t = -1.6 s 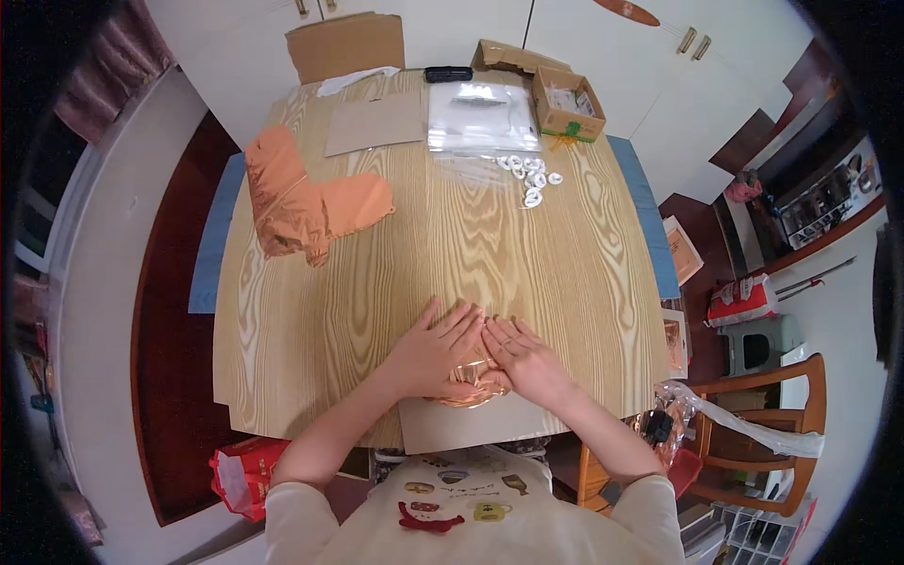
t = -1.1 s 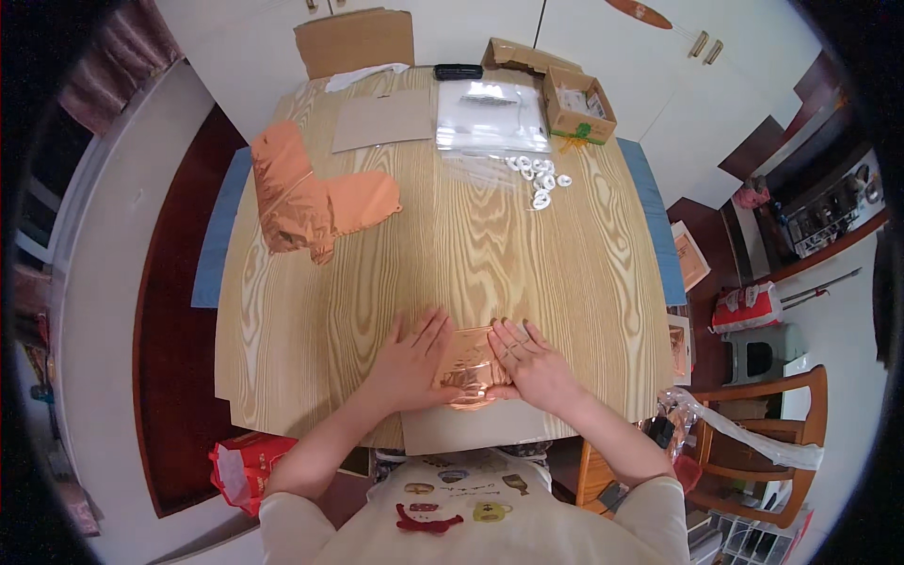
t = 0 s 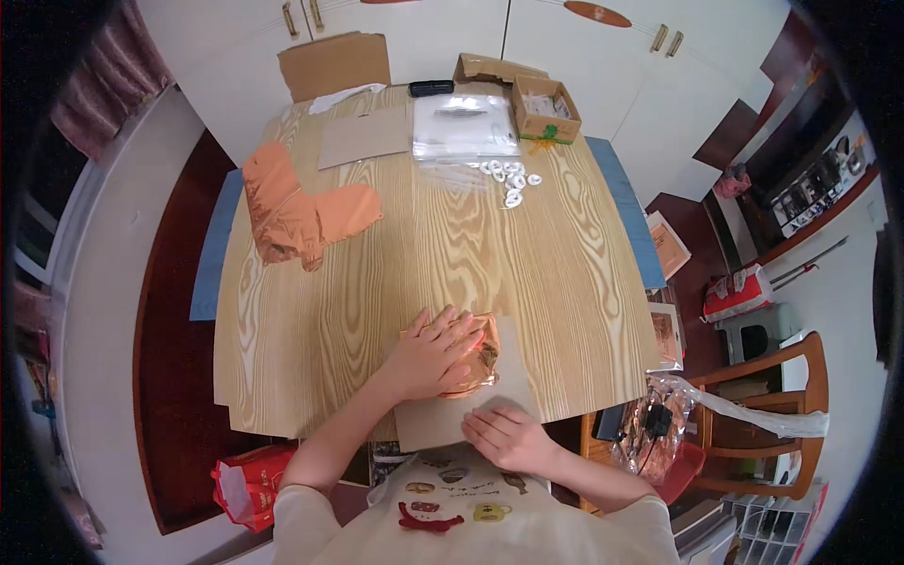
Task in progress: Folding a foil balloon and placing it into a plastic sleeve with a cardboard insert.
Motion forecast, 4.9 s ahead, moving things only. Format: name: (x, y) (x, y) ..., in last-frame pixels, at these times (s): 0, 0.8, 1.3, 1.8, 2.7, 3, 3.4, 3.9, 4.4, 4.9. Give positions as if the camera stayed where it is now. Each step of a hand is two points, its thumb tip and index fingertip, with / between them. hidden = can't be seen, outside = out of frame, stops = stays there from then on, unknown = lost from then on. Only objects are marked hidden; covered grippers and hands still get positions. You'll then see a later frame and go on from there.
folded copper foil balloon: (456, 355) (454, 382) (445, 407) (373, 399) (463, 368) (465, 366) (467, 367) (469, 368) (455, 358) (458, 353)
cardboard insert with FALL print: (460, 386) (560, 317) (587, 280) (510, 341) (476, 364) (479, 363) (479, 362) (480, 364) (464, 351) (465, 347)
left hand: (463, 371)/(478, 332) (477, 420)/(480, 368) (440, 446)/(457, 413) (353, 416)/(363, 394) (434, 367)/(451, 367) (435, 362)/(446, 358) (470, 399)/(472, 342) (433, 415)/(455, 336) (441, 417)/(419, 350) (440, 408)/(431, 341)
right hand: (482, 440)/(472, 425) (606, 302)/(607, 286) (621, 300)/(636, 265) (466, 378)/(464, 347) (489, 372)/(501, 323) (481, 386)/(503, 325) unknown

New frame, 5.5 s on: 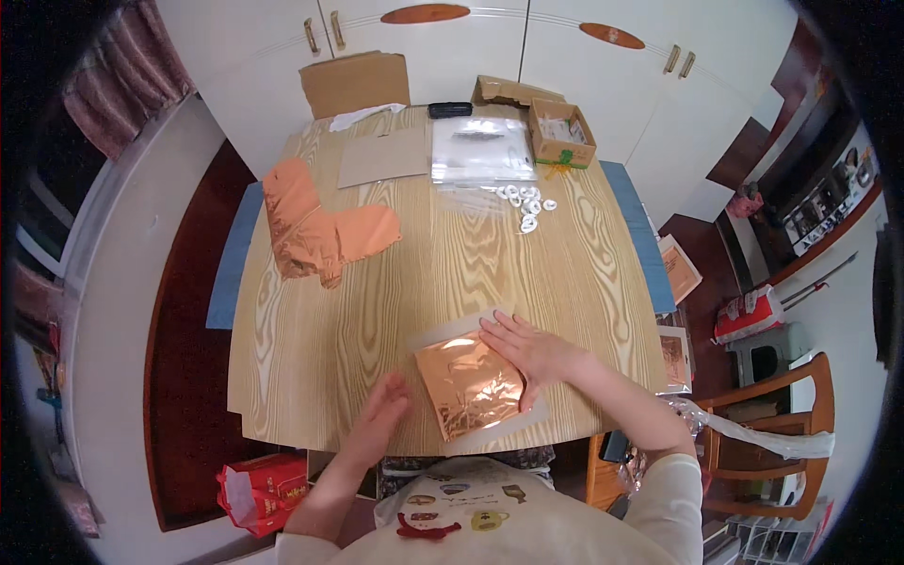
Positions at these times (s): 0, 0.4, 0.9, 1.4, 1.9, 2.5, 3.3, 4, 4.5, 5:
folded copper foil balloon: (472, 381) (444, 427) (411, 426) (375, 392) (381, 400) (429, 434) (417, 413) (422, 417) (428, 418) (430, 415)
cardboard insert with FALL print: (477, 377) (452, 421) (417, 420) (382, 386) (388, 394) (435, 428) (421, 410) (423, 413) stops
clear plastic sleeve with warning text: (482, 148) (482, 148) (482, 148) (479, 156) (454, 175) (467, 312) (476, 317) (484, 337) (493, 347) (483, 342)
clear plastic sleeve with warning text: hidden hidden hidden hidden (452, 171) (463, 308) (479, 305) (484, 310) (483, 318) (474, 314)
left hand: (409, 406)/(400, 374) (413, 470)/(422, 466) (396, 461)/(402, 454) (366, 426)/(369, 426) (365, 435)/(366, 423) (408, 466)/(416, 457) (401, 443)/(407, 445) (412, 450)/(422, 450) (427, 449)/(437, 454) (431, 448)/(440, 451)
right hand: (527, 414)/(483, 334) (506, 448)/(452, 374) (453, 266)/(439, 224) (473, 167)/(477, 160) (451, 166)/(457, 168) (467, 328)/(456, 301) (463, 365)/(460, 357) (475, 381)/(470, 372) (466, 387)/(469, 376) (444, 374)/(448, 370)

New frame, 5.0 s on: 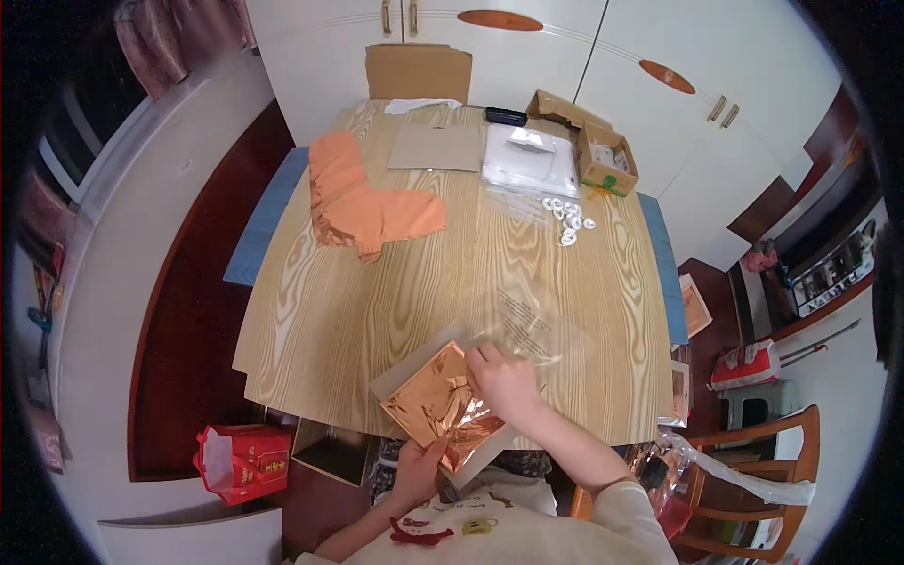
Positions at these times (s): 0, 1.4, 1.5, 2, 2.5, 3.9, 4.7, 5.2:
folded copper foil balloon: (446, 405) (442, 430) (447, 431) (459, 422) (461, 410) (471, 391) (472, 389) (463, 403)
cardboard insert with FALL print: (448, 403) (451, 426) (454, 426) (460, 417) (462, 406) (470, 388) (471, 386) (464, 401)
clear plastic sleeve with warning text: (516, 339) (491, 370) (491, 369) (485, 370) (474, 385) (470, 389) (471, 389) (463, 402)
clear plastic sleeve with warning text: (520, 308) (524, 344) stops
left hand: (443, 438)/(451, 443) (428, 465)/(431, 457) (433, 469)/(436, 462) (444, 463)/(446, 456) (448, 455)/(451, 452) (446, 455)/(460, 454) (450, 454)/(459, 451) (427, 457)/(433, 452)
right hand: (471, 365)/(477, 361) (466, 429)/(463, 414) (469, 427)/(469, 414) (475, 433)/(472, 416) (479, 454)/(479, 443) (471, 461)/(465, 439) (468, 453)/(465, 428) (519, 375)/(522, 349)

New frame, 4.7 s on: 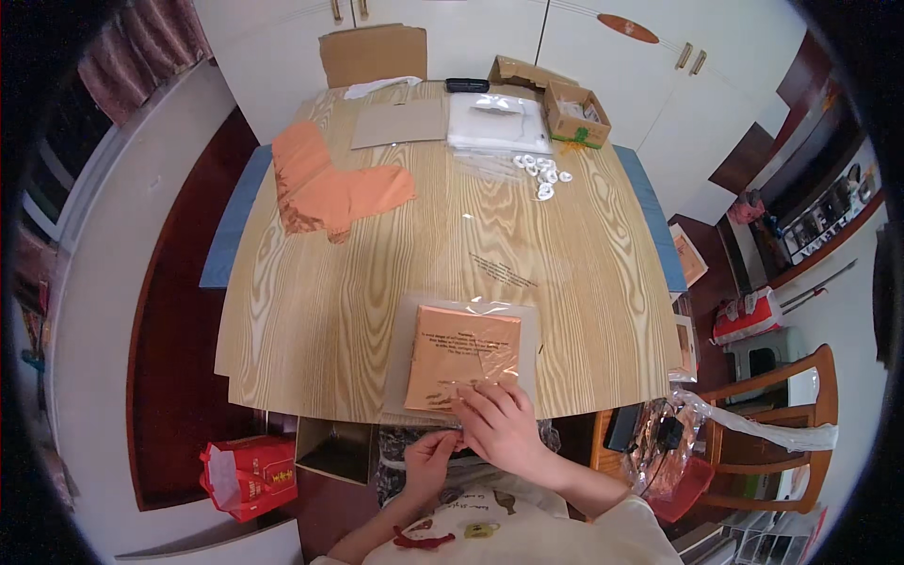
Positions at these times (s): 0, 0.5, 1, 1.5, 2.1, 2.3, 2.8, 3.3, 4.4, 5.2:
folded copper foil balloon: (463, 362) (456, 378) (457, 383) (456, 385) (457, 386) stops
cardboard insert with FALL print: (462, 359) (456, 375) (458, 380) (457, 380) (459, 380) stops
clear plastic sleeve with warning text: (462, 362) (456, 377) (458, 382) (457, 380) (459, 380) (458, 381) (460, 382) stops
left hand: (450, 436)/(459, 432) (425, 442)/(431, 436) stops
right hand: (468, 431)/(459, 403) (511, 339)/(511, 311) (500, 335)/(495, 340) (510, 340)/(505, 348) (512, 351)/(512, 354) (511, 339)/(507, 352) (511, 343)/(511, 345) (509, 344)/(504, 337) (509, 344)/(504, 354) (510, 334)/(512, 352)

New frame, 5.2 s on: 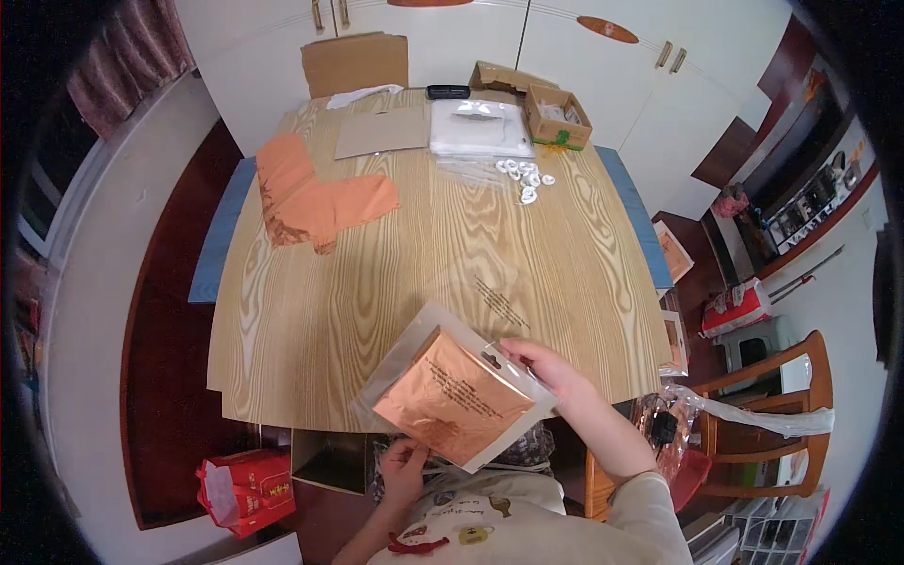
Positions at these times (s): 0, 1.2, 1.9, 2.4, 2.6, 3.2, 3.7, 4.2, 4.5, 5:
folded copper foil balloon: (453, 397) (454, 401) (452, 378) (445, 374) (447, 371) (449, 365) (452, 360) (453, 362) (459, 333) (467, 324)
cardboard insert with FALL print: (455, 390) (455, 393) (452, 372) (444, 369) (446, 366) (448, 361) (451, 355) (451, 358) (458, 330) (465, 321)
clear plastic sleeve with warning text: (456, 390) (457, 393) (452, 372) (444, 370) (446, 369) (449, 363) (451, 357) (451, 358) (458, 330) (465, 323)
left hand: (423, 445)/(425, 444) (422, 447)/(421, 447) (452, 450)/(456, 440) (456, 448)/(457, 444) (434, 463)/(427, 443) (403, 422)/(406, 402) (395, 426)/(405, 404) (442, 389)/(435, 321) (449, 361)/(436, 296) (454, 351)/(440, 290)
right hand: (499, 338)/(502, 356) (505, 348)/(499, 356) (471, 444)/(463, 419) (470, 431)/(468, 403) (478, 430)/(476, 402) (488, 425)/(473, 409) (497, 418)/(480, 399) (483, 393)/(484, 351) (486, 373)/(477, 345) (426, 415)/(424, 405)

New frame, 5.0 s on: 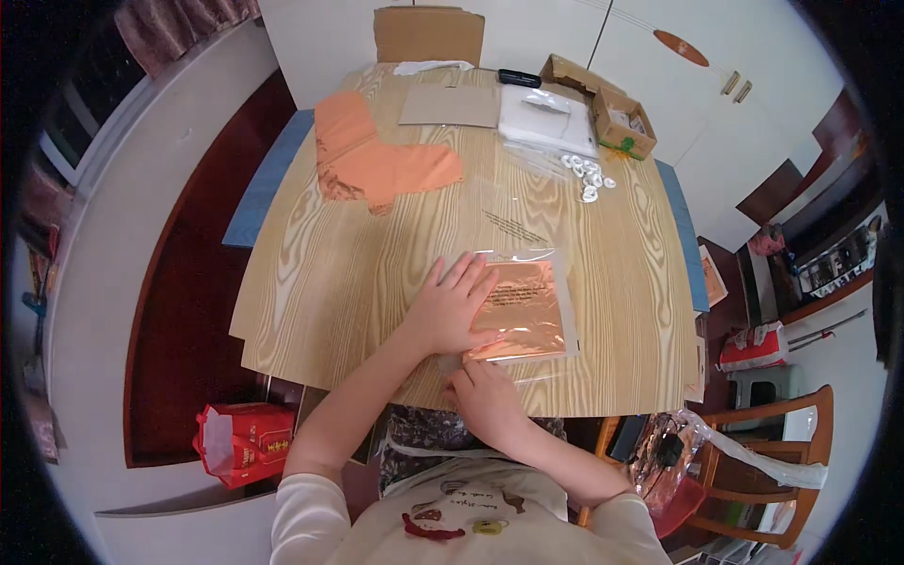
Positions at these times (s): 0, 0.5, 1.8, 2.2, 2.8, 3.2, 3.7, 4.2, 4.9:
folded copper foil balloon: (514, 309) (514, 311) (514, 310) (510, 318) (510, 344) (510, 351) (510, 350) (506, 346) (506, 344)
cardboard insert with FALL print: (513, 307) (512, 308) (513, 307) (509, 315) (509, 341) (508, 348) (509, 347) (505, 343) (504, 340)
clear plastic sleeve with warning text: (513, 308) (513, 309) (514, 308) (509, 315) (509, 341) (508, 348) (509, 347) (505, 343) (504, 340)
left hand: (496, 335)/(492, 271) (497, 338)/(493, 269) (493, 336)/(495, 270) (492, 346)/(497, 276) (431, 421)/(444, 386) (433, 399)/(431, 396) (433, 417)/(441, 400) (476, 402)/(491, 376) (479, 401)/(493, 377)
right hand: (457, 394)/(457, 384) (470, 408)/(467, 399) (452, 393)/(456, 382) (712, 384)/(697, 386) (567, 428)/(574, 393) (568, 404)/(573, 396) (572, 412)/(577, 385) (608, 228)/(608, 217) (663, 216)/(659, 212)

